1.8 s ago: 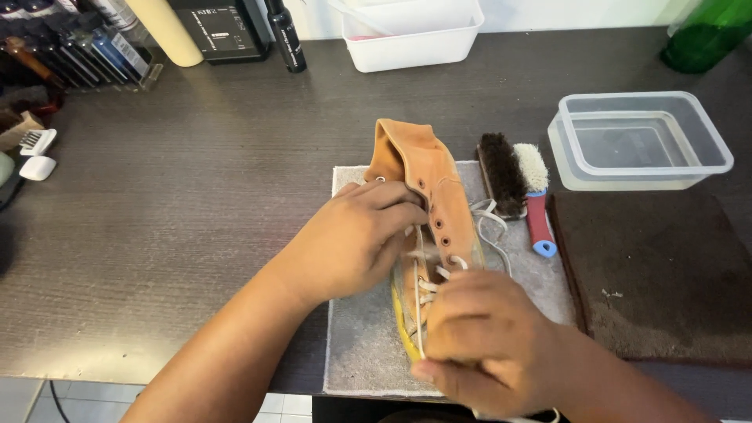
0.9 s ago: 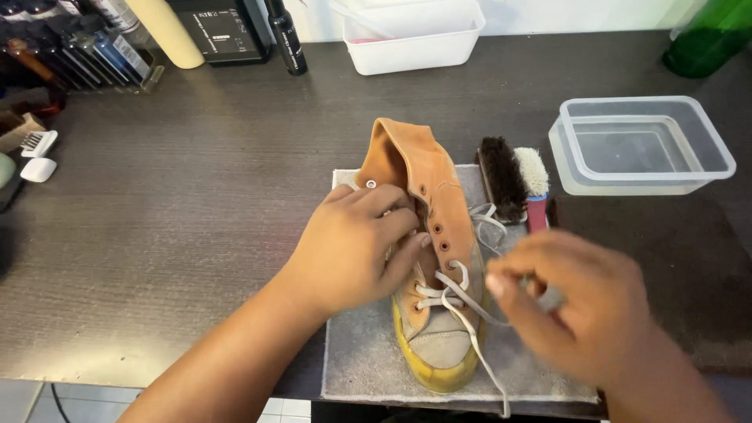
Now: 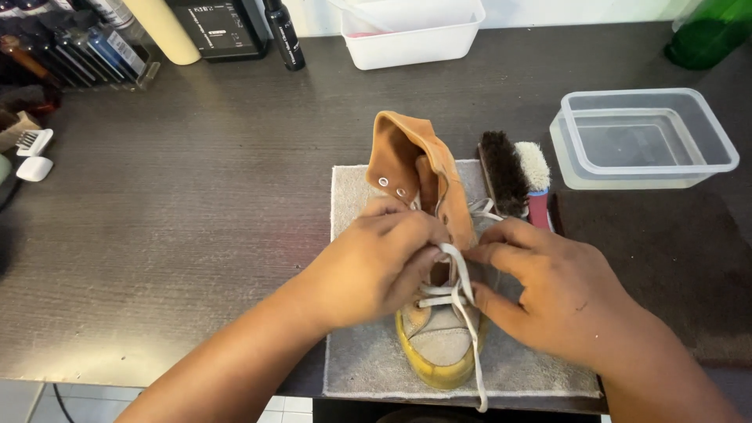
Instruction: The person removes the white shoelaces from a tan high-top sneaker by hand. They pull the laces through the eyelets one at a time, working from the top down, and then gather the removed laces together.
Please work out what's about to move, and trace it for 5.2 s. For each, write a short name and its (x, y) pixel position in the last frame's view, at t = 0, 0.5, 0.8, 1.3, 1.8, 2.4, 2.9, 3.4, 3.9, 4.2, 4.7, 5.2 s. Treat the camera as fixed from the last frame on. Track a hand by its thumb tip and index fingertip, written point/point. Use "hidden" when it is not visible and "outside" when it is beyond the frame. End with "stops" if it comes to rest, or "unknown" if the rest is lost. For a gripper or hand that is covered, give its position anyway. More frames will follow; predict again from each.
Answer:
white shoelace: (456, 276) (462, 277) (451, 287) (450, 296) (449, 294) (447, 289) (440, 287) (451, 288) (459, 291) (459, 291) (449, 295) (453, 288)
left hand: (432, 249)/(437, 245) (433, 259)/(435, 260) (412, 250)/(441, 254) (433, 279)/(421, 279) (450, 299)/(418, 283) (413, 248)/(408, 252) (416, 257)/(423, 247) (424, 247)/(438, 237) (408, 251)/(441, 227) stops
right hand: (478, 292)/(467, 260) (472, 285)/(468, 264) (465, 318)/(470, 297) (464, 310)/(467, 312) (459, 285)/(448, 271) (458, 280)/(452, 272) (460, 273)/(461, 268) (480, 260)/(471, 247) (473, 294)/(512, 263) (562, 294)/(508, 280) (465, 270)/(474, 274) (480, 248)/(489, 223)

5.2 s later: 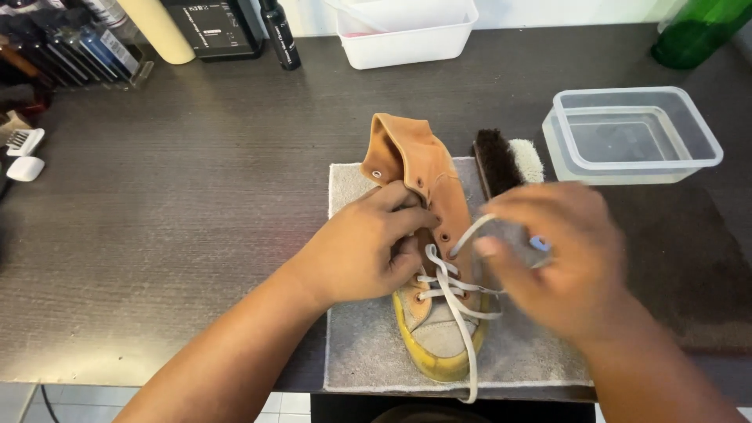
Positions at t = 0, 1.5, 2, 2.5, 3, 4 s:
white shoelace: (452, 280) (444, 285) (450, 286) (452, 291) (485, 302) (453, 290)
left hand: (407, 245)/(439, 227) (409, 247)/(437, 227) (435, 252)/(430, 251) (442, 261)/(431, 273) (458, 297)/(481, 301) (422, 298)/(415, 285)
right hand: (479, 240)/(486, 215) (466, 256)/(467, 248) (491, 232)/(487, 226) (469, 274)/(466, 249) (457, 293)/(461, 263) (478, 312)/(483, 312)

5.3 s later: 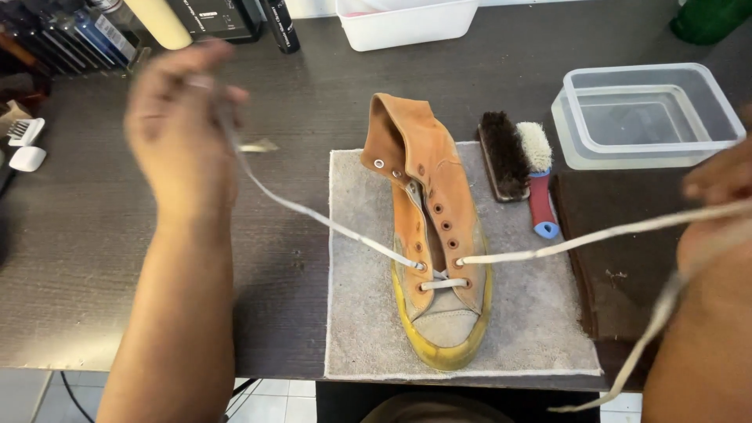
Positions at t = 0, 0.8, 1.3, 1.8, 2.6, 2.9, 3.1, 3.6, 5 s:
white shoelace: (444, 281) (462, 267) (469, 257) (471, 244) (446, 275) (445, 277) (442, 279) (447, 252) (446, 267)
left hand: (215, 95)/(212, 69) (407, 231)/(402, 212) (442, 290)/(420, 279) (448, 293)/(432, 289) (410, 263)/(426, 259) (403, 263)/(410, 256) (403, 265)/(415, 255) (400, 264)/(416, 255) (402, 265)/(409, 256)
right hand: (743, 140)/(692, 135) (522, 242)/(542, 235) (509, 258)/(508, 257) (473, 297)/(474, 287) (443, 282)/(455, 285) (463, 281)/(466, 290) (456, 277)/(464, 274) (437, 276)/(451, 277) (433, 275)/(439, 271)

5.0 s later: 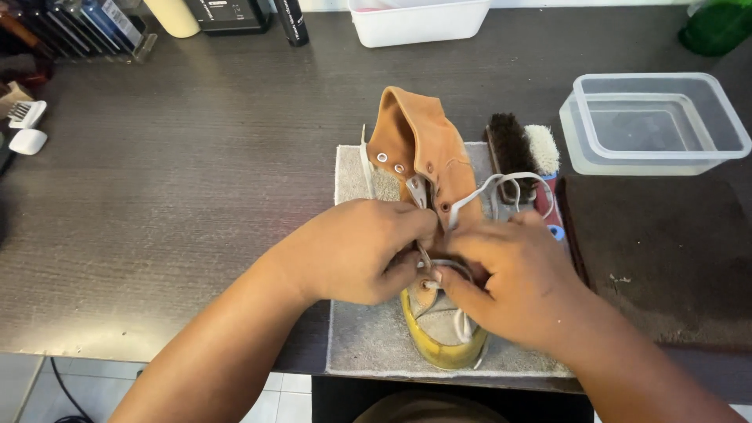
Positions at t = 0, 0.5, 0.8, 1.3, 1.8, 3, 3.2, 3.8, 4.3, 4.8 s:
white shoelace: (452, 266) (489, 270) (445, 261) (492, 255) (454, 258) (458, 255) (457, 252) (471, 245) (462, 242) (457, 239)
left hand: (409, 262)/(417, 253) (406, 259)/(416, 255) (406, 261)/(419, 254) (406, 259)/(415, 252) (403, 264)/(414, 254) (445, 273)/(437, 283) (442, 271)/(431, 278) (443, 286)/(428, 278) (440, 264)/(438, 264) (440, 279)/(429, 263)
right hand: (440, 274)/(446, 269) (576, 261)/(568, 269) (443, 271)/(447, 268) (619, 235)/(621, 207) (483, 252)/(486, 268) (469, 274)/(477, 253) (467, 272)/(475, 252) (457, 282)/(482, 257) (455, 284)/(482, 262) (458, 286)/(477, 265)

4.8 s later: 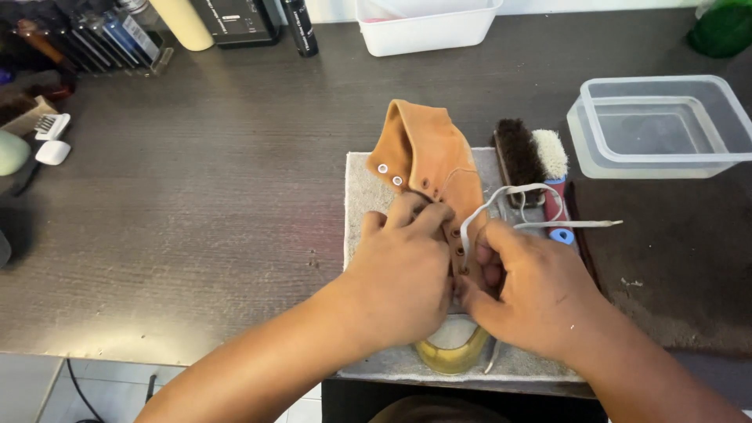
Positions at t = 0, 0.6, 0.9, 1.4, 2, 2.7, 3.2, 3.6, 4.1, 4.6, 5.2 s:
white shoelace: (465, 244) (470, 244) (469, 247) (467, 251) (457, 260) (444, 277) (442, 253) (403, 243) (442, 266) (405, 254) (444, 272)
left hand: (449, 283)/(438, 267) (442, 263)/(441, 260) (440, 265)/(452, 260) (438, 272)/(446, 268) (425, 252)/(431, 266) (442, 249)/(412, 250) (424, 233)/(417, 241) (302, 142)/(300, 167) (435, 267)/(429, 264) (337, 156)/(327, 182) (437, 269)/(422, 270)
right hand: (467, 290)/(485, 269) (468, 286)/(484, 269) (469, 289)/(484, 271) (467, 278)/(462, 262) (476, 281)/(476, 256) (467, 284)/(464, 253) (467, 285)/(469, 262) (467, 283)/(466, 257) (467, 283)/(470, 259) (466, 284)/(467, 258) (467, 285)/(473, 262)

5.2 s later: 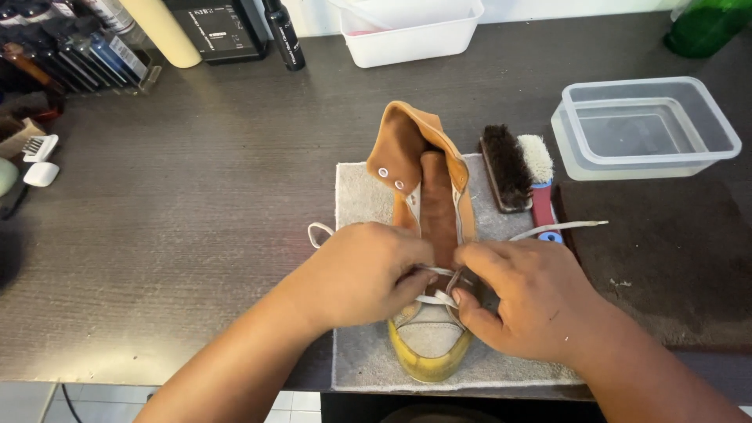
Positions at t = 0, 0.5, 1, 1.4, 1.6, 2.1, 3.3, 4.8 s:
white shoelace: (435, 282) (425, 294) (452, 294) (459, 245) (462, 252) (449, 280) (424, 257) (369, 272)
left hand: (428, 279)/(413, 280) (404, 267)/(391, 271) (439, 306)/(416, 302) (444, 299)/(436, 290) (447, 289)/(447, 279) (449, 292)/(445, 282) (410, 238)/(410, 246) (289, 192)/(301, 199)
right hand: (459, 293)/(464, 270) (470, 276)/(455, 237) (469, 301)/(483, 301) (471, 287)/(461, 272) (474, 295)/(477, 277) (469, 300)/(457, 272) (451, 324)/(496, 305) (452, 326)/(498, 308)

